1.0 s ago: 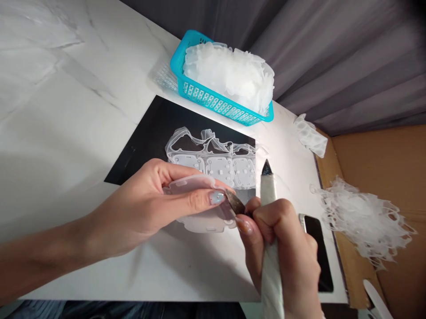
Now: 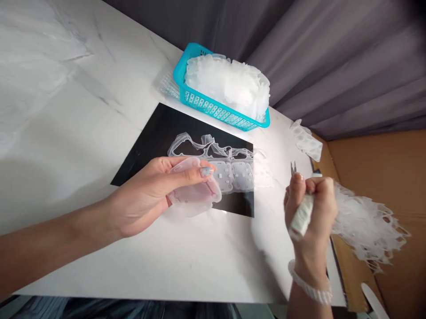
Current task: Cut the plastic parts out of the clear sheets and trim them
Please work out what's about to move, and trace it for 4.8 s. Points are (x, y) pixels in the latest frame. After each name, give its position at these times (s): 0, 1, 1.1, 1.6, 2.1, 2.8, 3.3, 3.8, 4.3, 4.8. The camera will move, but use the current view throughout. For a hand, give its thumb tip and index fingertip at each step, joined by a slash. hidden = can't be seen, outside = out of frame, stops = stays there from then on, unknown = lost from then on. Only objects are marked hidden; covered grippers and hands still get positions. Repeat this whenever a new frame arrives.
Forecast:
white-wrapped craft knife: (303, 215) (283, 186) (284, 185) (297, 187) (299, 206) (227, 200) (199, 212) (179, 248) (160, 236) (167, 239)
pink thread snips: (294, 175) hidden hidden hidden hidden (287, 194) stops
translucent square plastic part: (194, 188) (190, 139) (188, 138) (224, 49) hidden hidden hidden hidden hidden hidden
left hand: (214, 169)/(215, 175) (188, 136)/(195, 131) (183, 134)/(194, 132) (214, 65)/(230, 56) (182, 127)/(182, 117) (163, 183)/(180, 173) (154, 196)/(173, 185) (146, 191)/(169, 194) (149, 194)/(168, 191) (151, 195)/(171, 188)
right hand: (290, 180)/(301, 195) (286, 185)/(284, 185) (287, 184)/(284, 185) (294, 179)/(294, 186) (305, 179)/(287, 168) (193, 174)/(188, 172) (177, 177)/(171, 186) (167, 196)/(160, 206) (170, 202)/(157, 177) (167, 196)/(163, 177)

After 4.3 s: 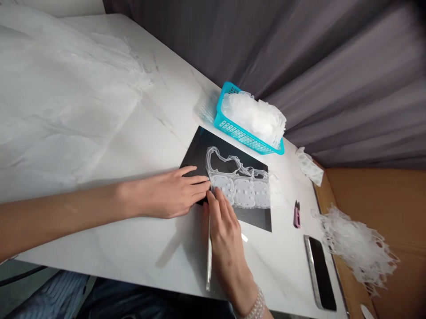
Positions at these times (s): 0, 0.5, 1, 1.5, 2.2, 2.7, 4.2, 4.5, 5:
white-wrapped craft knife: (210, 241) (216, 243) (220, 240) (316, 238) (299, 287) (303, 227) (295, 197) (280, 190) (276, 189)
clear molded plastic sheet: (240, 185) (240, 185) (240, 185) (252, 186) (257, 190) (250, 189) (250, 190) (249, 183) (250, 182)
left hand: (193, 203)/(206, 202) (195, 204)/(209, 199) (196, 207)/(210, 192) (196, 207)/(212, 191) (248, 183)/(247, 190) (257, 196)/(251, 194) (259, 195)/(255, 192) (260, 198)/(255, 194) (264, 199)/(253, 193)
right hand: (212, 212)/(204, 189) (212, 207)/(209, 190) (218, 202)/(207, 184) (296, 208)/(299, 201) (282, 237)/(248, 208) (278, 200)/(269, 192) (282, 193)/(269, 202) (258, 197)/(252, 201) (257, 198)/(252, 203)

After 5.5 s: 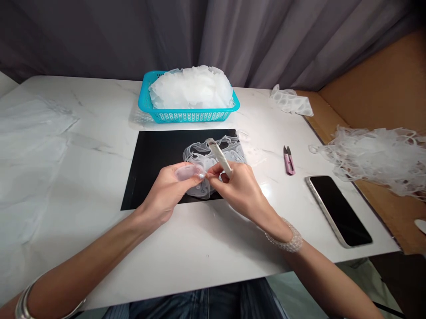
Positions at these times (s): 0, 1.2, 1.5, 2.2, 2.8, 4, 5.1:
white-wrapped craft knife: (221, 159) (229, 160) (228, 166) (224, 173) (209, 177) (225, 191) (223, 190)
clear molded plastic sheet: (208, 157) (214, 156) (217, 154) (218, 156) (222, 158) stops
translucent square plastic part: (194, 180) (196, 185) (199, 190) (181, 186) (185, 194) (190, 196) (193, 199)
left hand: (209, 173)/(207, 173) (208, 178)/(208, 185) (213, 186)/(211, 192) (192, 168)/(190, 172) (199, 192)/(196, 186) (210, 184)/(199, 165) (213, 193)/(206, 168)
right hand: (212, 176)/(209, 182) (210, 173)/(205, 171) (212, 177)/(215, 183) (208, 181)/(197, 174) (203, 187)/(199, 190) (217, 183)/(208, 187) (220, 190)/(216, 195)

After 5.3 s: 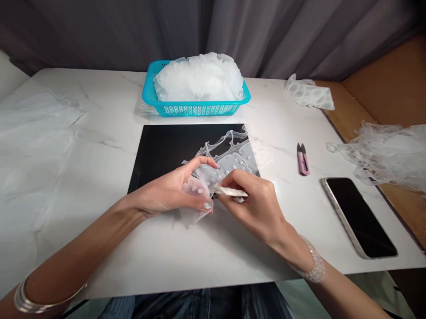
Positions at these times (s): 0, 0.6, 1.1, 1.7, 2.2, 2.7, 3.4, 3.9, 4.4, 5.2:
white-wrapped craft knife: (230, 191) (212, 237) (269, 226) (285, 168) (268, 169) (283, 171) (287, 179) (250, 175) (257, 144) (255, 94)
clear molded plastic sheet: (228, 159) (227, 163) (226, 148) stops
translucent square plastic part: (196, 199) (195, 204) (194, 193) (211, 177) (214, 181) (226, 165) (191, 190) (189, 192) (195, 161) hidden
left hand: (217, 206)/(218, 169) (217, 212)/(223, 173) (209, 197)/(216, 156) (203, 182)/(204, 147) (200, 188)/(207, 158) (195, 169)/(202, 160) (173, 147)/(208, 163) (168, 143)/(207, 160) (165, 143)/(196, 148) (175, 163)/(187, 155)
right hand: (228, 191)/(226, 195) (222, 193)/(214, 199) (225, 203)/(215, 198) (233, 173)/(231, 180) (233, 174)/(244, 195) (242, 166)/(233, 170) (269, 159)/(237, 180) (226, 174)/(217, 199) (213, 145)/(215, 155) (236, 93)/(231, 110)

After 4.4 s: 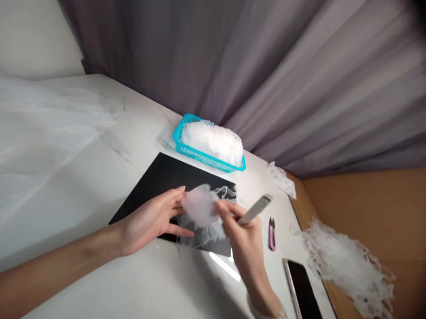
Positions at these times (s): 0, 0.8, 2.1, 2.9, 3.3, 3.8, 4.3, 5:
white-wrapped craft knife: (252, 213) (255, 174) (220, 113) (270, 146) (230, 246) (228, 240) (216, 227) (230, 238)
clear molded plastic sheet: (213, 226) (213, 226) (213, 226) (213, 226) (195, 212) (192, 202) (182, 198) (193, 201)
translucent square plastic part: (201, 205) hidden (215, 124) hidden hidden hidden hidden hidden
left hand: (187, 183)/(202, 192) (182, 199)/(191, 194) (168, 191)/(181, 192) (167, 204)/(182, 196) (169, 203)/(169, 205) (153, 178)/(166, 174) (159, 214)/(174, 206) (171, 207)/(177, 199)
right hand: (221, 199)/(217, 206) (245, 169)/(235, 174) (216, 115)/(219, 113) (260, 130)/(228, 149) (219, 216)/(216, 222) (218, 214)/(217, 205) (192, 200)/(193, 193) (227, 208)/(224, 209)

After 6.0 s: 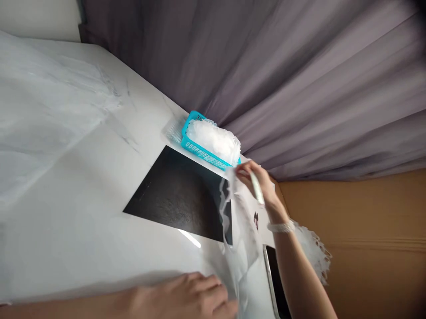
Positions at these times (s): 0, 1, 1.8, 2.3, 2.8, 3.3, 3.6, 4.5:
white-wrapped craft knife: (256, 187) (242, 210) (231, 184) (223, 187) (222, 198) (210, 213) (212, 206) (256, 224)
clear molded plastic sheet: (238, 222) (216, 196) (204, 192) (203, 188) (203, 188) (203, 188) (203, 188) (213, 202)
right hand: (237, 176)/(248, 177) (225, 197)/(233, 203) (213, 180)/(205, 185) (203, 183)/(198, 184) (205, 190)/(200, 190) (201, 193)/(193, 183) (202, 188)/(195, 180) (233, 196)/(219, 196)

